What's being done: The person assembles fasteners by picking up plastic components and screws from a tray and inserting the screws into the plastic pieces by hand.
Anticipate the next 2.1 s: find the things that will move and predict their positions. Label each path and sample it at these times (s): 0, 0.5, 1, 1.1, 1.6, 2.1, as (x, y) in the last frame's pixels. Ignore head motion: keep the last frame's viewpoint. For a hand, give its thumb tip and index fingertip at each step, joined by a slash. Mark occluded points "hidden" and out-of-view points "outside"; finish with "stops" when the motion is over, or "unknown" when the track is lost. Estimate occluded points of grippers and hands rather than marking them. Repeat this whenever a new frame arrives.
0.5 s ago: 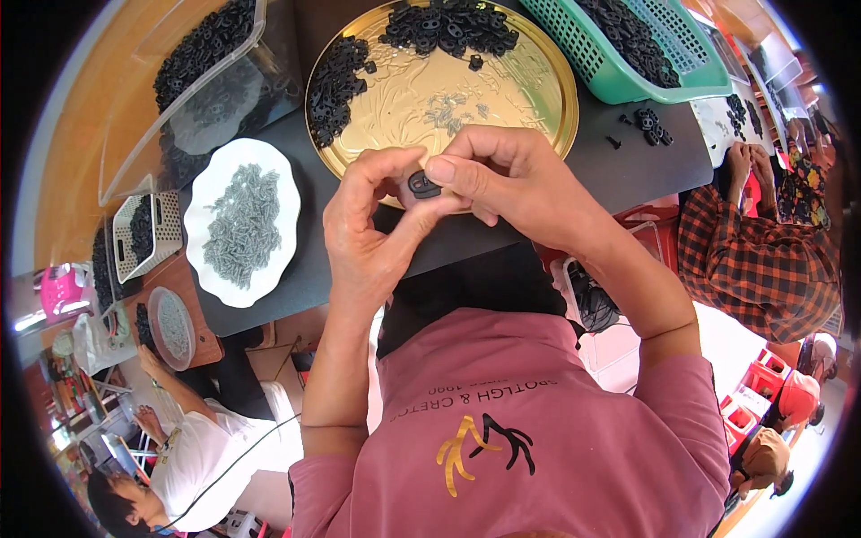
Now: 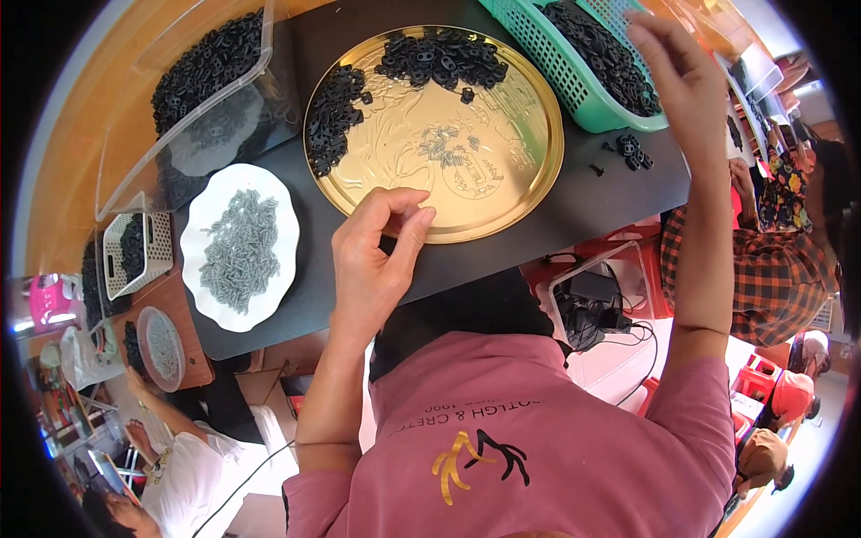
small black plastic insert: hidden hidden hidden (479, 93) (436, 163) (445, 193)
left hand: (427, 216)/(421, 198) (435, 218)/(428, 205) (437, 222)/(433, 209) (437, 223)/(433, 210) (415, 208)/(414, 187) (435, 209)/(433, 182)
right hand: (636, 32)/(630, 24) (490, 99)/(471, 88) (483, 101)/(490, 96) (487, 98)/(492, 96) (451, 157)/(445, 166) (450, 180)/(451, 202)

